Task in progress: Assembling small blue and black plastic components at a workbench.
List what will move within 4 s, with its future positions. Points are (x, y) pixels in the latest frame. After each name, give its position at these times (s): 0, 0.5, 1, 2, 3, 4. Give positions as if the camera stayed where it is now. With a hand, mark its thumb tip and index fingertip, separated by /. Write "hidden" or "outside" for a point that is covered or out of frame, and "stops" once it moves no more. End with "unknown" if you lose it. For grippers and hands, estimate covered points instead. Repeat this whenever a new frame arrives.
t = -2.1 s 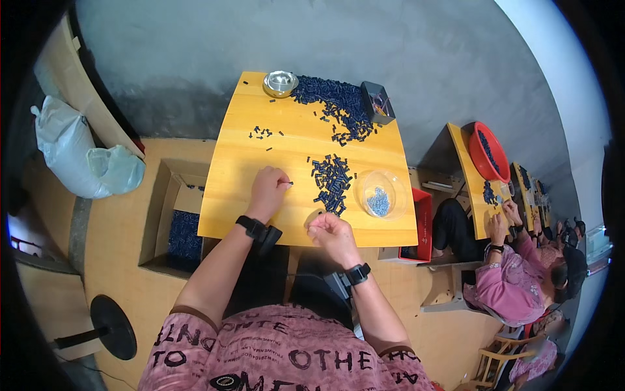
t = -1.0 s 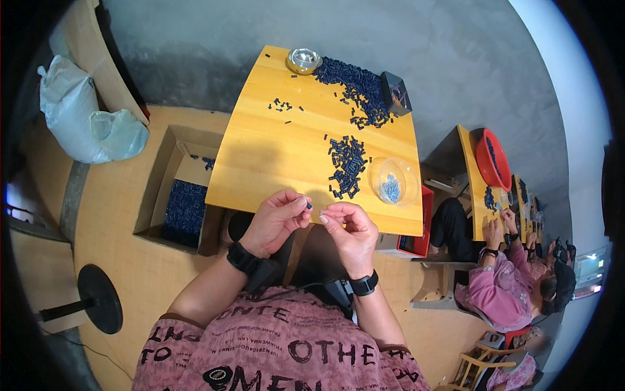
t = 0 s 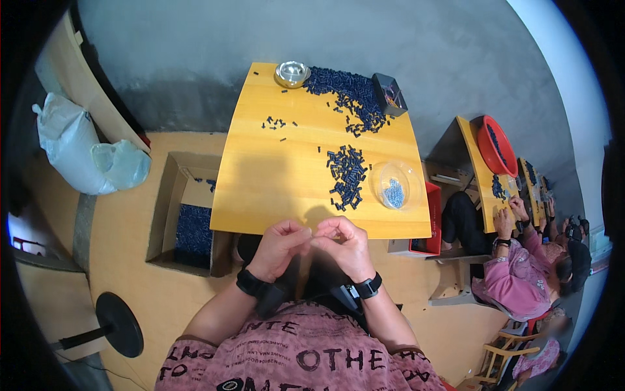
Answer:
small dark plastic clip half: (311, 234) (309, 235) (297, 222) (296, 215) (319, 228) (317, 232)
small dark plastic clip half: hidden hidden hidden (315, 186) (324, 236) (322, 239)
left hand: (306, 230)/(305, 234) (303, 230)/(303, 234) (289, 216)/(291, 217) (287, 214)/(288, 213) (312, 227)/(313, 225) (312, 230)/(310, 229)
right hand: (315, 239)/(319, 228) (314, 238)/(314, 233) (333, 206)/(335, 201) (321, 196)/(315, 188) (329, 240)/(336, 233) (326, 243)/(335, 240)

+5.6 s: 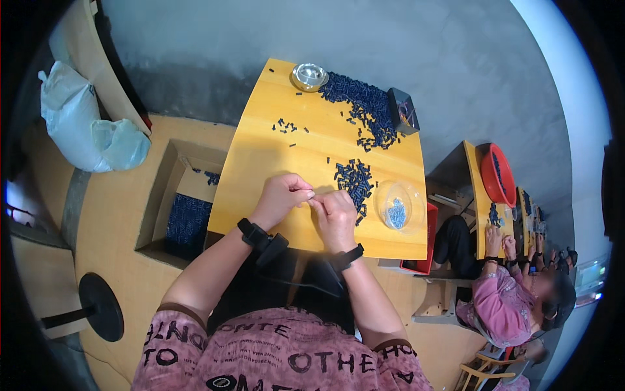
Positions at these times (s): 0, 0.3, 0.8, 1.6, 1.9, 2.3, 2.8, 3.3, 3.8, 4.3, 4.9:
clear plastic bowl of small light-blue parts: (397, 206) (397, 206) (397, 206) (397, 206) (397, 206) (397, 206) (397, 206) (396, 208) (399, 208) (398, 214) (398, 220)
left hand: (310, 194)/(310, 191) (308, 189)/(310, 176) (313, 194)/(313, 185) (313, 196)/(308, 194) (309, 190)/(308, 187) (247, 193)/(247, 185) (170, 213)/(167, 200) (238, 198)/(241, 189) (260, 209)/(264, 203) (259, 212)/(262, 207) (263, 215)/(266, 210)
right hand: (315, 200)/(320, 200) (313, 193)/(318, 192) (312, 191)/(318, 193) (311, 193)/(315, 192) (308, 185)/(314, 186) (372, 190)/(370, 188) (393, 203)/(389, 195) (390, 239)/(394, 235) (402, 242)/(403, 236) (399, 250)/(400, 241) (388, 248)/(392, 239)

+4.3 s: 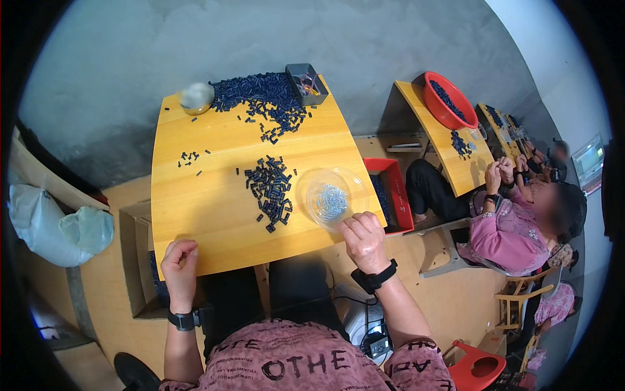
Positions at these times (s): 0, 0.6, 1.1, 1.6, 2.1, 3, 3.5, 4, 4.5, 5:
small dark plastic clip half: hidden hidden hidden hidden (262, 213) (263, 245) (262, 258) (261, 266) (261, 278) (264, 278)
tiny light-blue spring: hidden hidden hidden hidden hidden (308, 225) (265, 264) (264, 268) (263, 278) (266, 278)
left hand: (194, 252)/(193, 247) (197, 253)/(197, 249) (201, 255)/(202, 250) (216, 239)/(217, 234) (262, 216)/(259, 213) (262, 252)/(265, 242) (259, 265)/(260, 255) (258, 270)/(257, 264) (258, 281)/(255, 282) (262, 280)/(259, 282)
right hand: (346, 235)/(341, 225) (333, 237)/(332, 226) (334, 209)/(332, 208) (330, 210)/(332, 211) (325, 210)/(325, 210) (314, 228)/(308, 220) (268, 267)/(271, 257) (266, 274)/(269, 264) (265, 285)/(267, 275) (266, 277)/(268, 269)

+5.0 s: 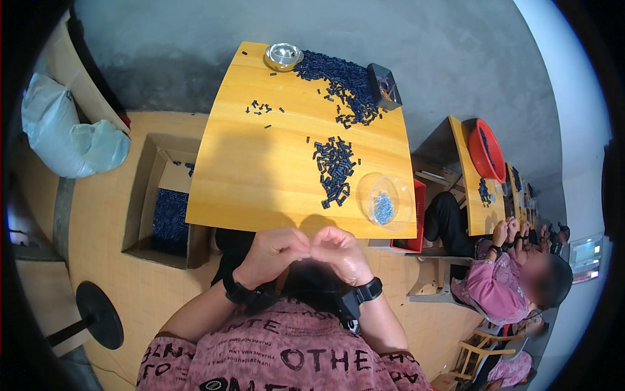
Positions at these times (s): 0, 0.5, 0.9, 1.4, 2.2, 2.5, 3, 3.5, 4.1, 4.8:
small dark plastic clip half: (310, 250) (276, 199) (279, 202) (277, 198) (312, 240) (314, 243) (312, 252) (311, 250) (308, 235) (303, 216)
small dark plastic clip half: hidden hidden (318, 169) (297, 203) (319, 243) (321, 246) (315, 252) (313, 251) (310, 238) (304, 219)
left hand: (306, 252)/(303, 253) (272, 203)/(271, 199) (276, 206)/(275, 202) (274, 201)/(275, 197) (305, 244)/(306, 236) (307, 249)/(307, 244) (304, 254)/(303, 253) (303, 250)/(304, 249) (302, 241)/(308, 234) (299, 216)/(305, 209)
right hand: (312, 250)/(315, 243) (323, 183)/(324, 180) (320, 173)/(324, 174) (297, 203)/(301, 200) (325, 249)/(326, 241) (327, 251)/(327, 244) (320, 255)/(321, 251) (316, 252)/(317, 247) (315, 243)/(322, 236) (306, 222)/(308, 221)

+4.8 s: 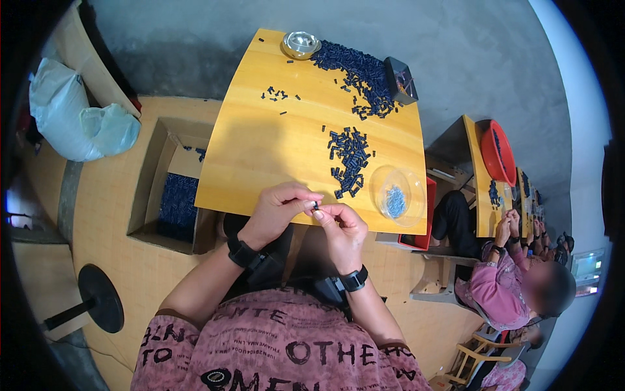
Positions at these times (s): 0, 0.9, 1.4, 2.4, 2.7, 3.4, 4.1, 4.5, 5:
small pile of dark blue plastic pieces: (349, 159) (349, 159) (349, 159) (348, 151) (336, 153) (336, 165) (341, 170) stops
small dark plastic clip half: (315, 205) (300, 181) (304, 180) hidden hidden hidden hidden hidden hidden
small dark plastic clip half: (316, 208) (302, 182) (306, 181) hidden hidden hidden hidden hidden hidden
left hand: (312, 206)/(319, 199) (302, 186)/(303, 175) (299, 186)/(303, 177) (160, 209)/(158, 206) (163, 214)/(163, 210) (213, 163)/(210, 141) (308, 182)/(309, 146) (279, 182)/(277, 152) (264, 181)/(268, 162)
right hand: (319, 212)/(320, 211) (305, 182)/(310, 182) (302, 180)/(309, 182) (337, 130)/(358, 126) (317, 139)/(331, 127) (338, 175)/(338, 168) (406, 199)/(407, 192) (394, 196)/(394, 193) (387, 194)/(388, 193)

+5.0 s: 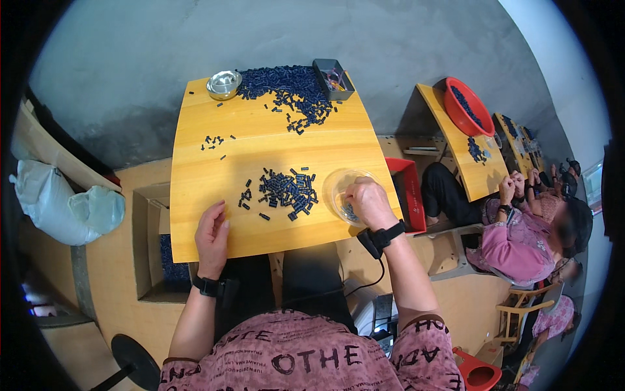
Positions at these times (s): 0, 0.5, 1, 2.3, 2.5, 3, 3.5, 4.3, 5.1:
small dark plastic clip half: (248, 183) (248, 183) (248, 183) (248, 182) (249, 182) (246, 222) (262, 278) (280, 380) (283, 367)
tiny light-blue spring: hidden hidden hidden (357, 195) (348, 214) (297, 240) (291, 274) (287, 351) (289, 346)
left hand: (225, 224)/(223, 206) (227, 224)/(228, 210) (227, 224)/(229, 213) (246, 185)/(244, 180) (246, 184)/(244, 180) (249, 222)/(251, 210) (257, 267)/(260, 261) (271, 357)/(275, 354) (277, 348)/(277, 344)
right hand: (350, 196)/(350, 195) (350, 201)/(349, 202) (348, 198)/(348, 197) (360, 196)/(361, 196) (351, 217)/(349, 210) (301, 240)/(298, 234) (294, 275)/(293, 267) (294, 351)/(294, 346) (294, 348)/(293, 343)

